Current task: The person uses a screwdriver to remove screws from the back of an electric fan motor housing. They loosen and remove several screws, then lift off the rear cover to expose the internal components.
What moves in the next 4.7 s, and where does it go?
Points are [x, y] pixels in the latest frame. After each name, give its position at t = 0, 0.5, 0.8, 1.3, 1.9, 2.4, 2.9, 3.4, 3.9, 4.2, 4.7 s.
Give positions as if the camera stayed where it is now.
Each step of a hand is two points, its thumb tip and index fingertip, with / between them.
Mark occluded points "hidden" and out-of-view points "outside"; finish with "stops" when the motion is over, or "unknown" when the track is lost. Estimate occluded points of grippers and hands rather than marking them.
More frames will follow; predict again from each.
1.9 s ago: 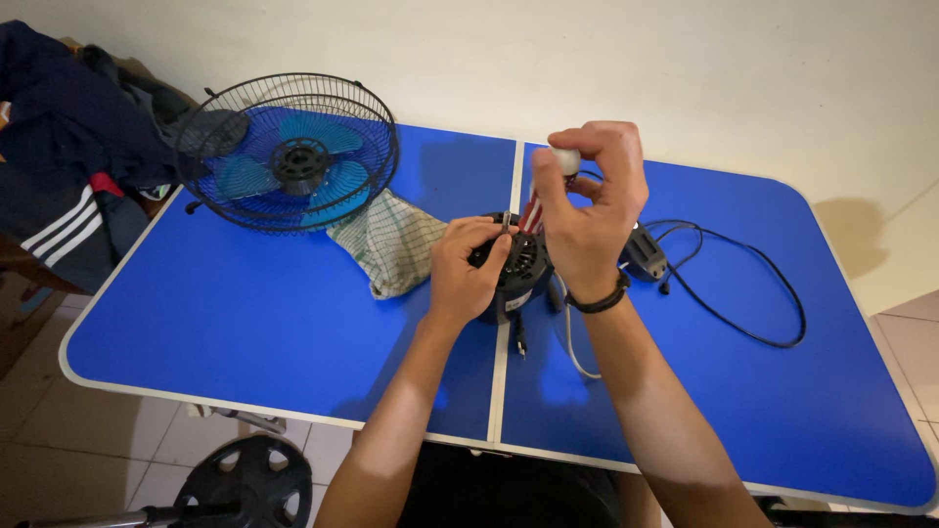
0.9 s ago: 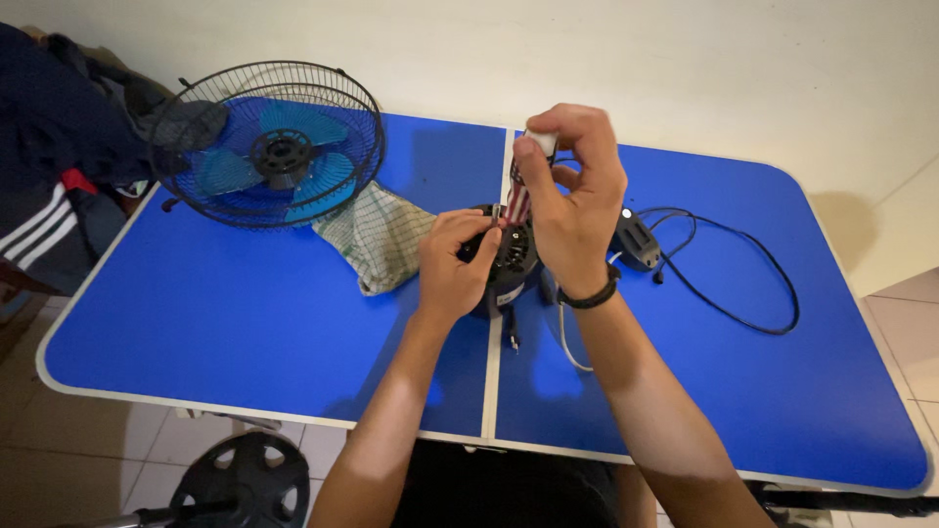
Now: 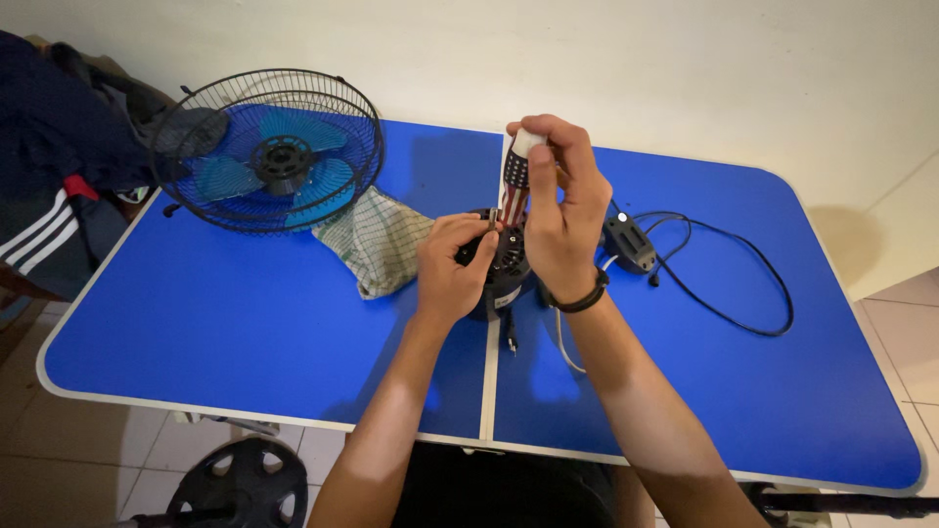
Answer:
right hand: [537, 141]/[531, 119] [523, 152]/[531, 137] [547, 151]/[548, 131] [532, 144]/[536, 133] [541, 139]/[542, 103] [543, 151]/[556, 116] [577, 145]/[550, 124] [549, 130]/[552, 111] [520, 145]/[546, 132] [552, 152]/[546, 126] [519, 156]/[536, 127]

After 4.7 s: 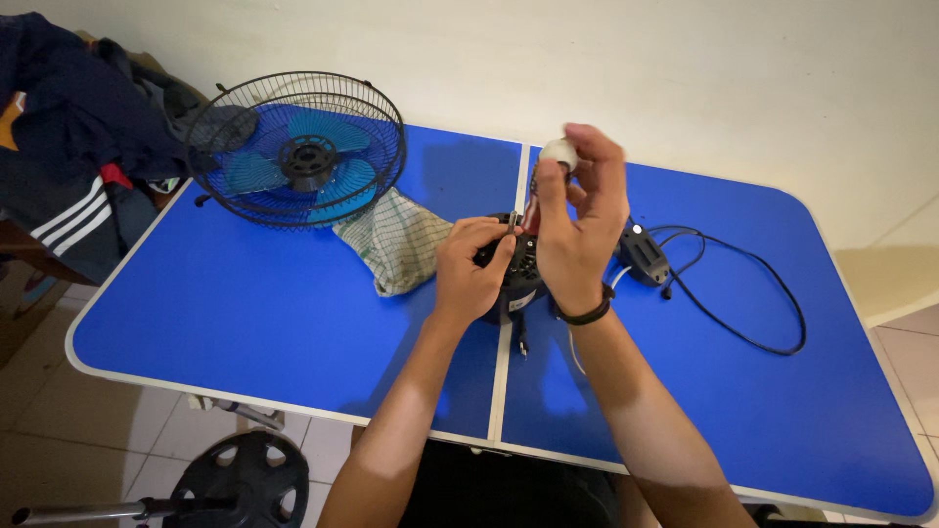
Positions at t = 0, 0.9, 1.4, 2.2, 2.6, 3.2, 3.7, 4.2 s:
screwdriver with stars-and-stripes handle: [533, 210] [539, 210] [537, 209] [537, 211] [540, 208] [545, 206] [553, 189] [558, 206]
left hand: [513, 239]/[513, 227] [511, 239]/[515, 226] [512, 239]/[516, 227] [512, 240]/[514, 227] [511, 239]/[515, 228] [512, 241]/[517, 227] [507, 239]/[508, 225] [476, 241]/[476, 211]
right hand: [549, 167]/[566, 140] [579, 161]/[573, 144] [557, 154]/[575, 118] [576, 161]/[558, 143] [574, 165]/[574, 130] [576, 160]/[583, 122] [539, 174]/[579, 118] [585, 168]/[624, 118]

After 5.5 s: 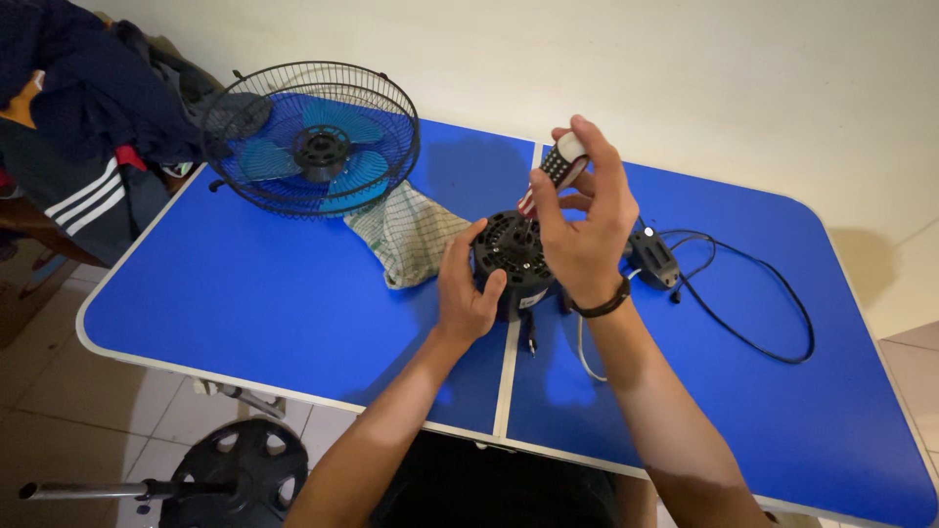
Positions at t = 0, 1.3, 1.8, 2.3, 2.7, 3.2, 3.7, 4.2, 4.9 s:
screwdriver with stars-and-stripes handle: [536, 192] [537, 195] [535, 195] [514, 178] [508, 181] [508, 183] [521, 180] stops
left hand: [505, 268]/[482, 222] [506, 267]/[481, 222] [507, 267]/[480, 221] [506, 267]/[479, 221] [505, 266]/[478, 221] [505, 265]/[480, 219] [518, 219]/[516, 184] [501, 202]/[510, 189] [532, 208]/[523, 194]
right hand: [538, 174]/[577, 121] [538, 174]/[577, 125] [536, 174]/[573, 124] [490, 147]/[521, 101] [481, 124]/[507, 99] [495, 137]/[502, 110] [528, 142]/[523, 99] [508, 143]/[528, 102] [511, 134]/[529, 101]

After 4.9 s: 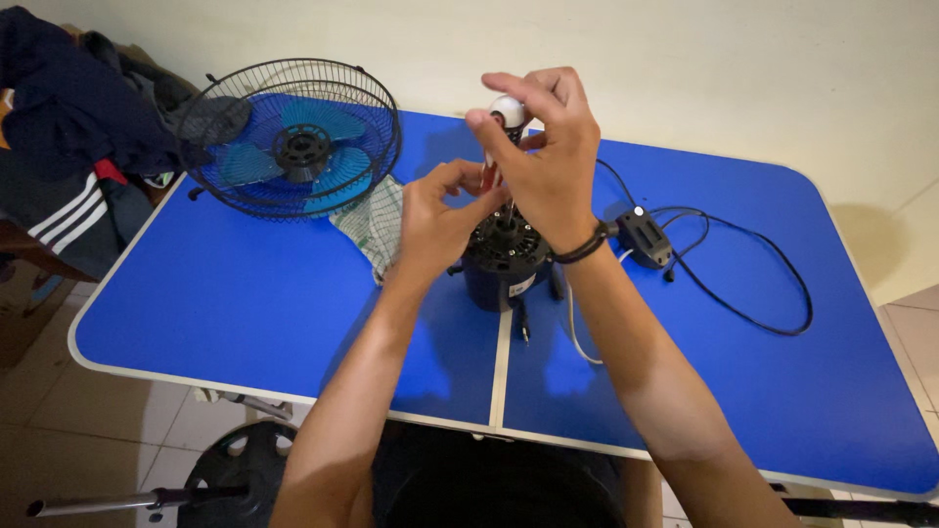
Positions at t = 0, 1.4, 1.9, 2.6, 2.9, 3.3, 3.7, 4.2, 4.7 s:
left hand: [507, 192]/[497, 179] [498, 184]/[506, 173] [516, 188]/[491, 179] [501, 190]/[484, 183] [501, 191]/[485, 172] [500, 196]/[490, 193] [501, 193]/[474, 187] [491, 194]/[495, 176] [499, 193]/[486, 185]
right hand: [475, 116]/[490, 80] [489, 118]/[505, 69] [478, 126]/[496, 82] [475, 130]/[494, 80] [490, 129]/[508, 80] [489, 130]/[497, 91] [463, 146]/[505, 94] [505, 134]/[515, 91] [480, 138]/[506, 78]

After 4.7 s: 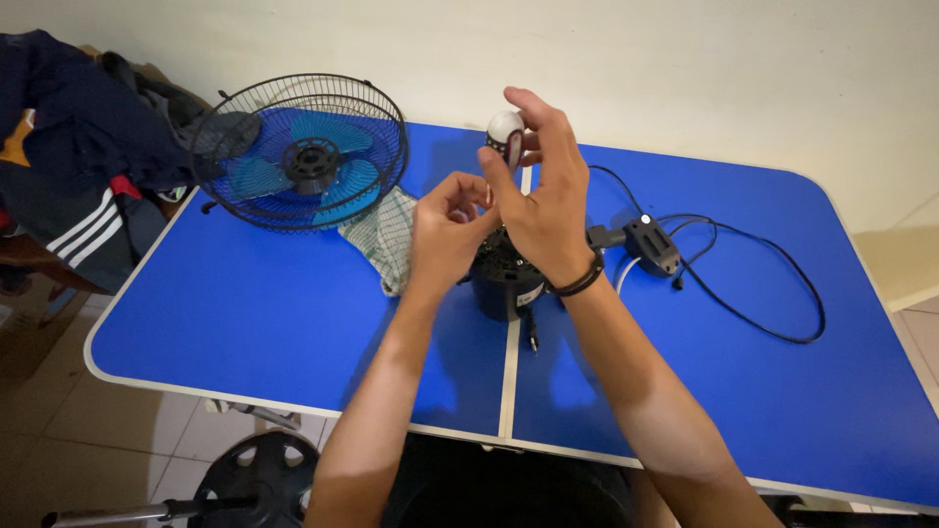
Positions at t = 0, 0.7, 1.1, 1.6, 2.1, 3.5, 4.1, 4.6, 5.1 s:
left hand: [506, 205]/[493, 197] [508, 203]/[499, 190] [512, 208]/[514, 187] [517, 203]/[491, 197] [515, 205]/[485, 195] [521, 209]/[502, 203] [507, 206]/[508, 189] stops
right hand: [485, 153]/[510, 95] [485, 161]/[527, 91] [509, 156]/[537, 105] [491, 157]/[536, 91] [486, 163]/[516, 101] [496, 155]/[531, 107] [506, 144]/[532, 109] [505, 142]/[537, 105] [493, 154]/[532, 89]

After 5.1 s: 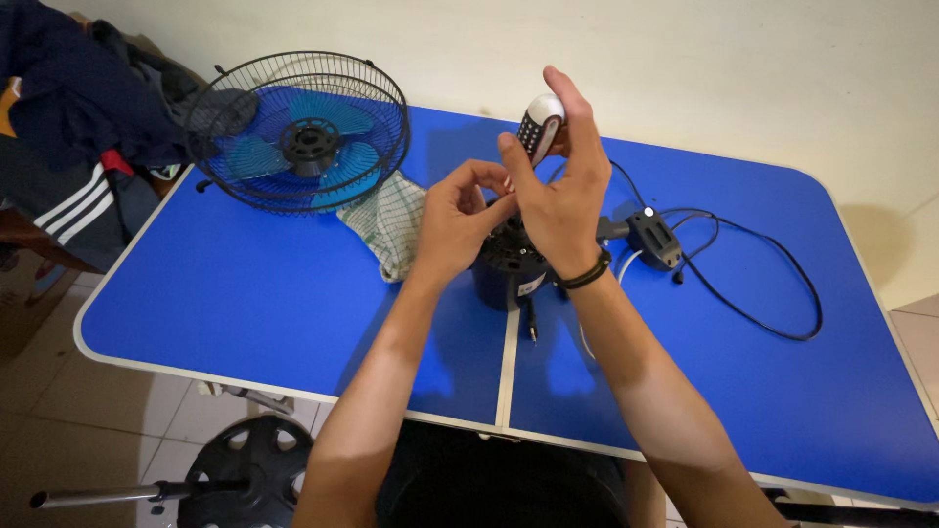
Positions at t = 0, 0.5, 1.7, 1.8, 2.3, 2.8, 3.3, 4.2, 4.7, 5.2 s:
screwdriver with stars-and-stripes handle: [519, 166] [510, 162] [516, 171] [515, 172] [560, 152] [657, 134] [603, 190] [587, 215] [581, 212] [567, 211]
black fan motor housing: [511, 257] [511, 257] [511, 257] [511, 257] [511, 257] [528, 256] [535, 273] stops
left hand: [520, 197]/[509, 179] [512, 191]/[506, 172] [525, 198]/[504, 186] [526, 198]/[503, 185] [503, 219]/[506, 189] [539, 214]/[526, 204] [557, 265]/[539, 261] [539, 277]/[526, 267] stops
right hand: [504, 137]/[549, 71] [527, 143]/[558, 77] [511, 148]/[569, 83] [511, 147]/[561, 88] [582, 116]/[641, 70] [709, 107]/[785, 84] [628, 168]/[695, 137] [597, 203]/[670, 157] [585, 198]/[657, 154] [562, 197]/[620, 155]

